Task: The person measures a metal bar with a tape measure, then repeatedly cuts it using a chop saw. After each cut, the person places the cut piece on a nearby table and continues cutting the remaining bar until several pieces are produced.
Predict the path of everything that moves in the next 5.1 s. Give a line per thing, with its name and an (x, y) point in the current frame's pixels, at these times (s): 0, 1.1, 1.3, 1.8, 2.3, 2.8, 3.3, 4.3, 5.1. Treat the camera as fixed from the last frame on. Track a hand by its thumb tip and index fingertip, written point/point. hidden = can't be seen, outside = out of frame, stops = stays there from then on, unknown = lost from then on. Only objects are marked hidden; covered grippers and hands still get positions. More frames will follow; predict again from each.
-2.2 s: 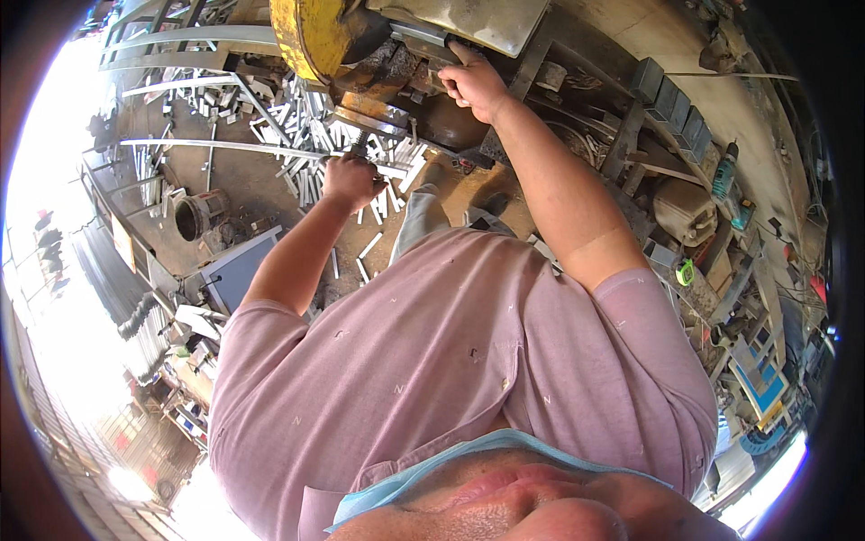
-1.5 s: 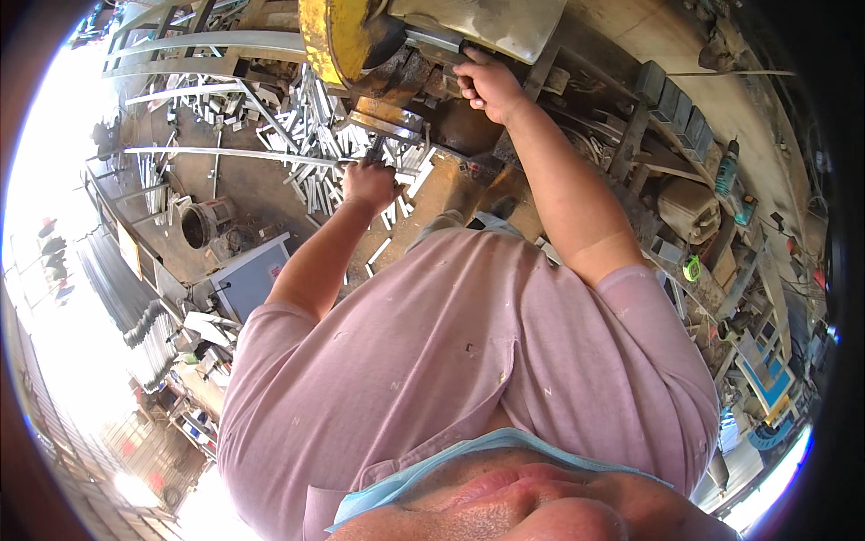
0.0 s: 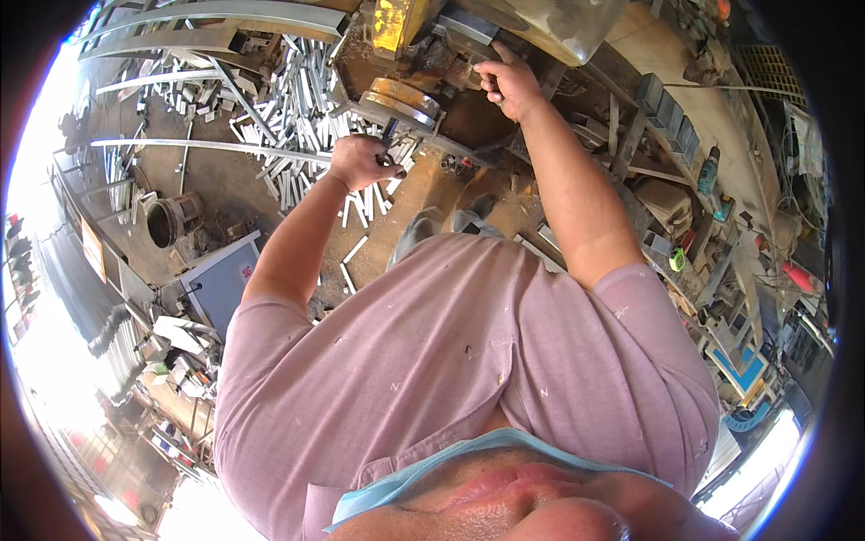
left hand: (400, 171)/(375, 163) (405, 161)/(392, 163) (405, 161)/(394, 161) (405, 160)/(395, 158) (405, 159)/(395, 157) (408, 160)/(395, 157) (364, 148)/(358, 153) (387, 4)/outside (390, 4)/outside
right hand: (476, 69)/(492, 45) (478, 71)/(491, 46) (479, 69)/(489, 45) (489, 35)/(491, 40) (493, 36)/(496, 42) (479, 50)/(488, 53) (472, 64)/(485, 43) (479, 68)/(493, 46) (472, 69)/(486, 46)

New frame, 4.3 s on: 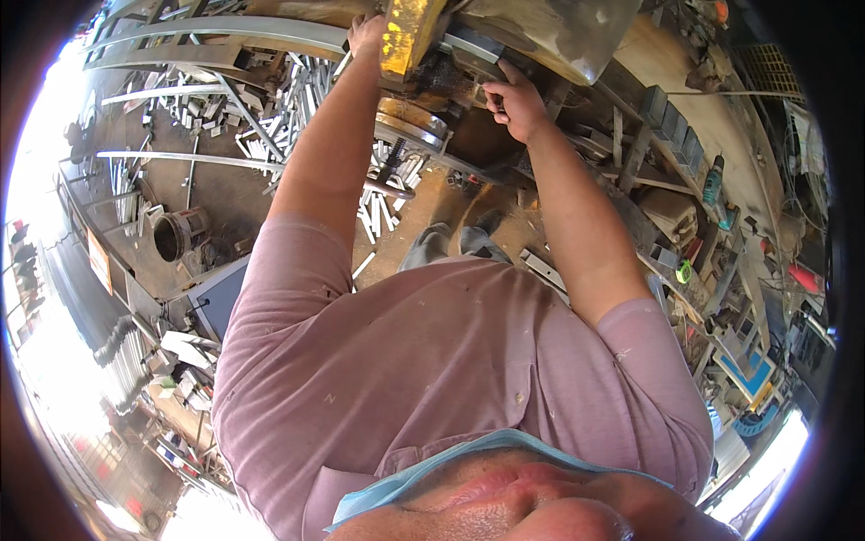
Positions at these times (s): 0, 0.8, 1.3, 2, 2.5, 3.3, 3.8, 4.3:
short gray metal tube piece: (472, 46) (470, 45) (473, 45) (570, 139) (569, 168) stops
left hand: (391, 21)/(381, 11) (394, 20)/(384, 9) (368, 171)/(360, 165) (403, 201)/(390, 189) (409, 197)/(391, 193) (411, 197)/(391, 190) (397, 189)/(388, 187) (396, 192)/(381, 186)
right hand: (485, 86)/(498, 63) (478, 88)/(491, 62) (478, 80)/(490, 58) (579, 150)/(578, 160) (580, 214)/(613, 203) (571, 227)/(611, 205) (573, 228)/(611, 201) (569, 230)/(605, 201)

